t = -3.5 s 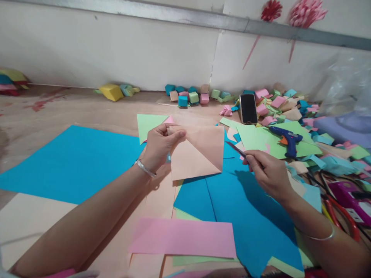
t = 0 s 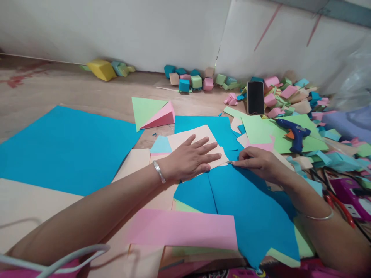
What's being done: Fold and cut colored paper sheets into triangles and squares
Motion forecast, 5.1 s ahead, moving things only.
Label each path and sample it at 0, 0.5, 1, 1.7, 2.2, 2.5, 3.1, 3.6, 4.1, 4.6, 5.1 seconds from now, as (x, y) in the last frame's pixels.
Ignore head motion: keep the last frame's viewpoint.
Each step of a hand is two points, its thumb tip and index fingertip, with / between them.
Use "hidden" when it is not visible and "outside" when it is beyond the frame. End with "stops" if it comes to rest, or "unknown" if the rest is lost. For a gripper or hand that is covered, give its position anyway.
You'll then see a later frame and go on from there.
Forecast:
peach paper square: (195, 143) (196, 144) (195, 144) (200, 148) (200, 153) (202, 153) (206, 153) (206, 154) (205, 154) (207, 154) (213, 154)
craft knife: (234, 163) (231, 166) (230, 167) (223, 172) (222, 172) (221, 174) (218, 179) (215, 184) (208, 194) (248, 146) (255, 157)
left hand: (213, 169)/(223, 156) (213, 169)/(223, 157) (213, 168)/(223, 156) (216, 169)/(224, 156) (201, 185)/(216, 162) unknown
right hand: (241, 165)/(233, 168) (238, 169)/(233, 172) (237, 170)/(230, 172) (229, 175)/(225, 176) (229, 176)/(225, 177) (230, 179)/(225, 180) (224, 183)/(222, 185) (223, 188)/(218, 189) (216, 195)/(216, 196) (245, 151)/(243, 151) (236, 158)/(241, 163)

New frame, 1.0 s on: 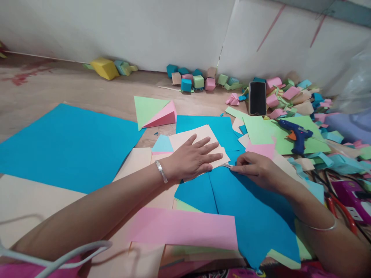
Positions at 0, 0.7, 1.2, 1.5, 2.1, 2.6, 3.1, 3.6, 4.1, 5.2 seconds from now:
peach paper square: (197, 144) (201, 147) (201, 153) (203, 153) (207, 152) (207, 154) (206, 154) (208, 153) (215, 154) (217, 125)
craft knife: (231, 167) (224, 172) (223, 172) (222, 175) (219, 179) (216, 183) (208, 193) (250, 146) (256, 157) (267, 153)
pink folded paper square: (164, 115) (164, 115) (164, 115) (164, 115) (164, 115) (164, 115) (164, 115) (164, 115) (164, 115) (178, 89)
left hand: (214, 168)/(224, 156) (217, 168)/(225, 156) (202, 184)/(217, 162) unknown
right hand: (238, 170)/(231, 172) (230, 175)/(226, 177) (230, 176)/(226, 177) (231, 179)/(226, 180) (225, 183)/(223, 185) (224, 188)/(219, 189) (217, 195)/(217, 196) (246, 151)/(244, 151) (238, 158)/(242, 163) (251, 147)/(244, 143)

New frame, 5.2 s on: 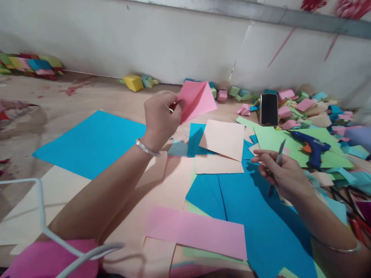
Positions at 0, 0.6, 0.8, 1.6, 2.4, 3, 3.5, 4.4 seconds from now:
craft knife: (278, 162) (280, 163) (279, 167) (250, 161) (246, 167) (242, 172) (247, 175) (237, 178)
pink folded paper square: (195, 100) (242, 161) (239, 168) (214, 136) (214, 138) (216, 151) (213, 152) (212, 152)
left hand: (181, 105)/(182, 113) (230, 155)/(228, 152) (228, 157)/(223, 125) (209, 135)/(206, 129) (212, 138)/(209, 132) (223, 167)/(229, 166) (223, 169)/(230, 159) (224, 170)/(231, 159)
right hand: (261, 155)/(255, 152) (255, 166)/(253, 165) (253, 170)/(255, 172) (255, 165)/(246, 157) (251, 169)/(242, 164) (246, 172)/(238, 170) (247, 176)/(242, 174) (238, 179)/(234, 176)

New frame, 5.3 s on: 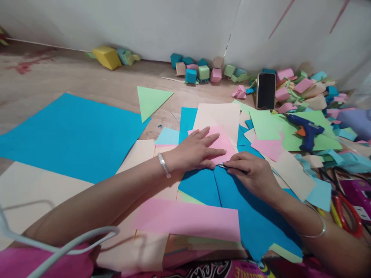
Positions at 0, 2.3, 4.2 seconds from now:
peach paper square: (218, 119) (218, 119) (211, 98)
pink folded paper square: (216, 144) (214, 147) (227, 104)
green folded paper square: (151, 100) (151, 100) (148, 83)
left hand: (215, 168)/(224, 153) (257, 260)/(238, 256) (143, 87)/(139, 89)
right hand: (230, 168)/(224, 165) (225, 154)/(230, 151) (233, 105)/(239, 103)

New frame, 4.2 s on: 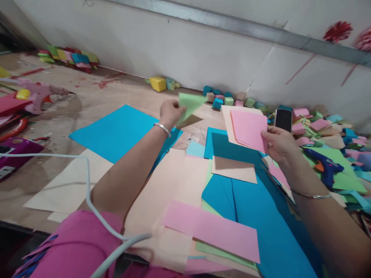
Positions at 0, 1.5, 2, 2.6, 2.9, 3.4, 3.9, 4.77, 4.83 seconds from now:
peach paper square: (239, 124) (170, 141) stops
craft knife: hidden hidden (270, 175) (268, 182) (267, 182) (267, 182) (264, 184) (261, 184) (261, 185)
pink folded paper square: (249, 129) (183, 139) stops
green folded paper square: (190, 106) (245, 154) (251, 150) (240, 159) (240, 159) (238, 159) (240, 159) (234, 160) (234, 160)
left hand: (185, 108)/(181, 109) (234, 144)/(233, 147) (236, 157)/(245, 157) (229, 162)/(226, 164) (229, 161)/(226, 164) (227, 161)/(225, 164) (232, 165)/(237, 170) (243, 178)/(252, 175) (243, 179)/(252, 175)
right hand: (257, 131)/(261, 130) (261, 150)/(259, 149) (275, 181)/(274, 181) (275, 188)/(270, 187) (274, 187)/(269, 187) (272, 187)/(267, 188) (270, 186)/(264, 187) (268, 188)/(263, 189) (269, 188)/(264, 191)

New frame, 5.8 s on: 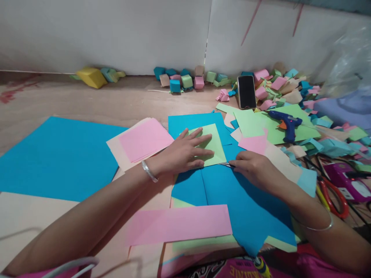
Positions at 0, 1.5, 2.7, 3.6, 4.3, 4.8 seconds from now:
craft knife: (229, 164) (225, 170) (225, 171) hidden (215, 181) (249, 148)
green folded paper square: (206, 145) (214, 149) (214, 150) (215, 147) stops
left hand: (207, 164)/(216, 155) (210, 168)/(219, 156) (207, 176)/(212, 164) (211, 170)/(215, 162) (210, 170)/(214, 163) (221, 180)/(212, 163)
right hand: (237, 166)/(228, 165) (231, 171)/(222, 171) (234, 174)/(223, 171) unknown

